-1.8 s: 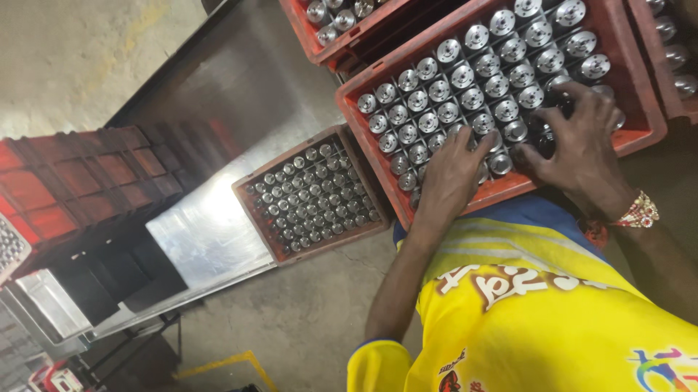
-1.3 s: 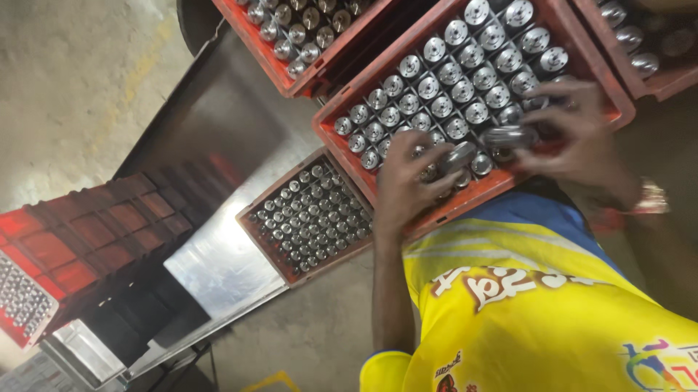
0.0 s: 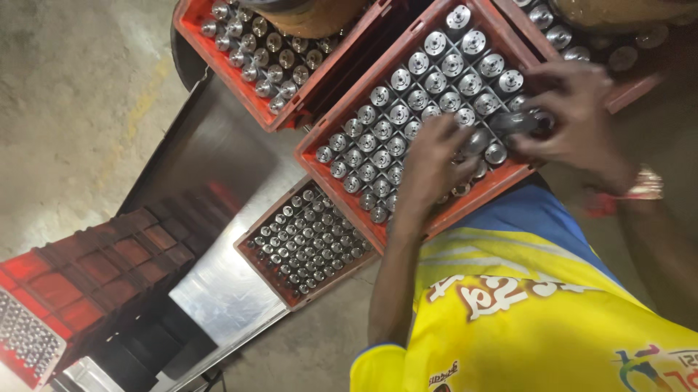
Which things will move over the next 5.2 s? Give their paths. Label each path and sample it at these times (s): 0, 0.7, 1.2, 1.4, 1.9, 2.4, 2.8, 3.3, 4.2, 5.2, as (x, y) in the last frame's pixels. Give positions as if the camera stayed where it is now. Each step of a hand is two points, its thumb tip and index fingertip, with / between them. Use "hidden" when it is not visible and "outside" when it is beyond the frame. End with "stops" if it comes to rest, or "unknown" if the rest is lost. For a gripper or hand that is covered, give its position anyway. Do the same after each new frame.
shiny steel cylinder: (513, 122) (504, 128) (505, 129) (500, 128) (495, 120) stops
shiny steel cylinder: (510, 104) (510, 104) (510, 104) (510, 104) (510, 104) (564, 98) (523, 109) (521, 103) stops
shiny steel cylinder: hidden hidden hidden hidden hidden (419, 207) (419, 207) (419, 207) hidden (368, 279)
shiny steel cylinder: hidden hidden hidden hidden hidden (434, 195) (434, 195) hidden hidden (419, 202)
left hand: (470, 159)/(469, 136) (483, 176)/(466, 152) (468, 184)/(452, 155) (455, 173)/(445, 156) (430, 181)/(426, 174) (379, 210)/(370, 203) (376, 215)/(366, 209) (398, 233)/(375, 222) (401, 227)/(385, 208) (356, 268)/(365, 244)
right hand: (516, 133)/(527, 107) (512, 127)/(517, 104) (523, 143)/(518, 118) (513, 154)/(509, 114) (522, 121)/(529, 91) (570, 111)/(585, 88) (521, 116)/(534, 103) (434, 200)/(427, 192) (420, 229)/(411, 222) (415, 224)/(409, 202)

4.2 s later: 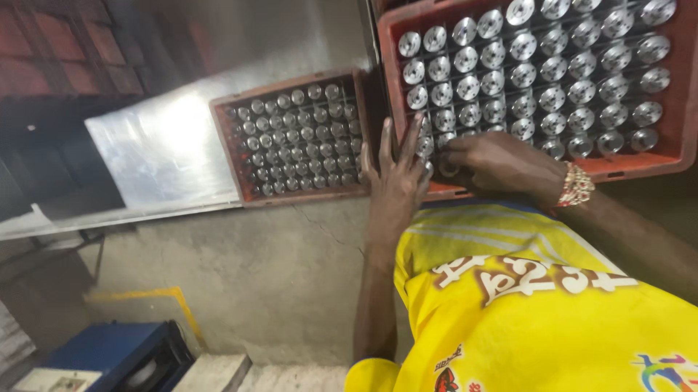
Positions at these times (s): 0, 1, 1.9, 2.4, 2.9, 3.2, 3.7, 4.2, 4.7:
shiny steel cylinder: hidden (385, 205) (470, 146) (471, 153) (472, 160) stops
shiny steel cylinder: hidden (475, 155) (495, 158) hidden hidden hidden (495, 161) stops
shiny steel cylinder: (427, 163) (427, 163) hidden hidden (450, 174) (427, 173) (420, 177) (424, 178) (427, 173)
shiny steel cylinder: hidden hidden hidden (524, 151) (524, 173) (505, 166) (521, 157) (521, 157) hidden
left hand: (431, 172)/(430, 144) (381, 187)/(395, 168) (465, 167)/(481, 142) (484, 174)/(492, 159) (497, 177)/(490, 165) (444, 179)/(434, 162) (437, 170)/(410, 179) (435, 186)/(413, 185) (510, 161)/(533, 140)
right hand: (457, 183)/(450, 172) (461, 176)/(462, 152) (492, 169)/(511, 157) (507, 165)/(519, 142) (513, 186)/(522, 156) (502, 182)/(494, 161) (555, 150)/(558, 134) (549, 157)/(558, 142) (549, 168)/(573, 138)

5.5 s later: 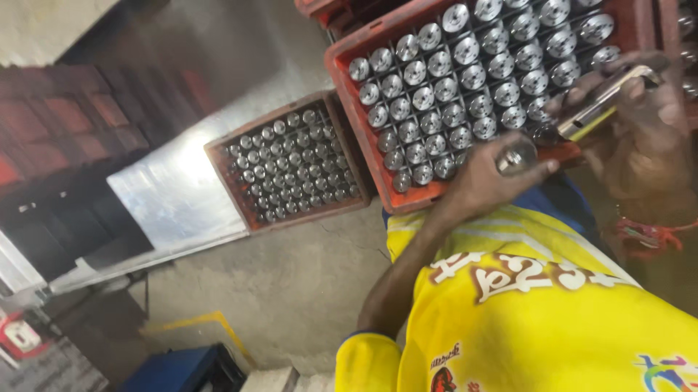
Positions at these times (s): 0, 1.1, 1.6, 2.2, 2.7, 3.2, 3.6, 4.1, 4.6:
shiny steel cylinder: (514, 159) (477, 165) (519, 146) hidden hidden hidden hidden hidden hidden
shiny steel cylinder: (603, 103) (549, 154) (549, 133) (548, 137) (509, 168) (513, 171) (499, 171) (539, 133) hidden
shiny steel cylinder: hidden hidden hidden (579, 126) (602, 97) (635, 90) (566, 125) (581, 140) (580, 122)
left hand: (551, 170)/(532, 155) (493, 166)/(480, 143) (521, 166)/(517, 151) (550, 145)/(553, 125) (552, 188)/(539, 121) (546, 189)/(521, 125) (531, 188)/(508, 136) (542, 163)/(544, 124) (557, 156)/(559, 127)
right hand: (653, 86)/(618, 91) (529, 172)/(529, 139) (576, 134)/(577, 124) (566, 141)/(587, 126) (628, 90)/(610, 85) (556, 159)/(581, 91) (542, 154)/(561, 110) (566, 157)/(573, 127) (604, 129)/(613, 111)

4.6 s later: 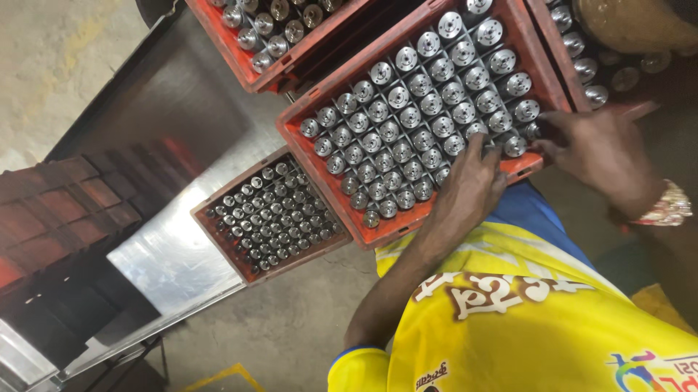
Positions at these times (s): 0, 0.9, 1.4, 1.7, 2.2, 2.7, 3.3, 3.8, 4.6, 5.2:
shiny steel cylinder: (534, 131) (573, 116) (541, 138) (540, 125) (534, 132) (532, 134) hidden hidden hidden hidden
left hand: (503, 174)/(498, 148) (506, 174)/(489, 146) (503, 168)/(491, 147) (499, 169)/(499, 144) (495, 158)/(492, 151) (393, 174)/(391, 166) (362, 175)/(349, 164) (356, 176)/(348, 169) (343, 170)/(338, 167) (336, 166)/(332, 165)
right hand: (539, 142)/(544, 124) (567, 116)/(564, 87) (534, 145)/(529, 112) (528, 141)/(520, 111) (525, 142)/(529, 128) (528, 154)/(531, 143) outside outside outside outside

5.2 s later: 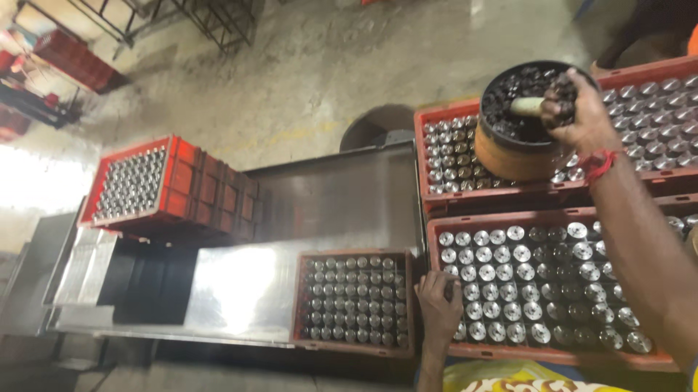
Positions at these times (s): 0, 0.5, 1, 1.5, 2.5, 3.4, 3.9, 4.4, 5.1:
handful of small black rings: (560, 102) (504, 251) (504, 282) (521, 299) (403, 294) (396, 279) (427, 286) (411, 289) (418, 292)
left hand: (459, 279)/(457, 277) (477, 232)/(495, 216) (493, 255)/(520, 246) (546, 287)/(555, 276) (390, 281)/(404, 276) (383, 270)/(394, 258) (410, 273)/(426, 263) (394, 280)/(404, 271) (404, 278)/(419, 261)
right hand: (565, 43)/(551, 63) (519, 217)/(506, 220) (511, 269)/(504, 265) (509, 291)/(511, 285) (407, 321)/(410, 309) (436, 266)/(434, 257) (441, 297)/(439, 287) (466, 249)/(465, 239) (429, 293)/(429, 281)

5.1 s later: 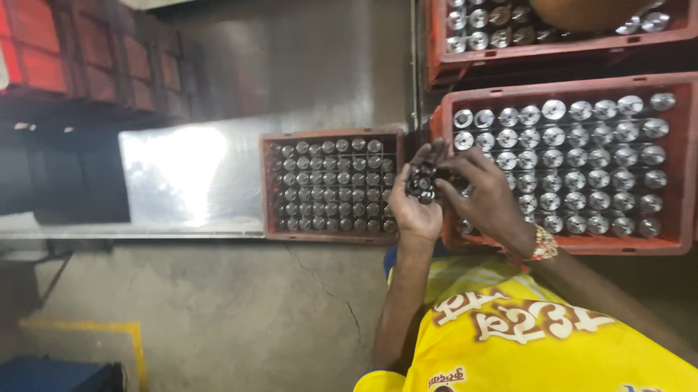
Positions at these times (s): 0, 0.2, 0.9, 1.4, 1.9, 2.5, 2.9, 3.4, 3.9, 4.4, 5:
handful of small black rings: (422, 181) (425, 180) (421, 174) (427, 181) (425, 178) (438, 183) (441, 181) (441, 180) (432, 179) (442, 186) (439, 177)
left hand: (404, 165)/(426, 144) (409, 165)/(431, 146) (404, 160)/(422, 146) (412, 163)/(434, 147) (409, 162)/(427, 150) (426, 161)/(452, 138) (429, 161)/(453, 144) (427, 161)/(449, 148) (415, 162)/(436, 148) (427, 170)/(448, 157) (424, 161)/(445, 146)
right hand: (442, 187)/(444, 172) (447, 183)/(447, 171) (505, 146)/(512, 125) (476, 171)/(481, 165) (516, 135)/(531, 121) (457, 170)/(460, 156) (493, 159)/(494, 148) (551, 108)/(562, 102) (531, 148)/(543, 116) (472, 189)/(476, 176) (557, 128)/(572, 115)

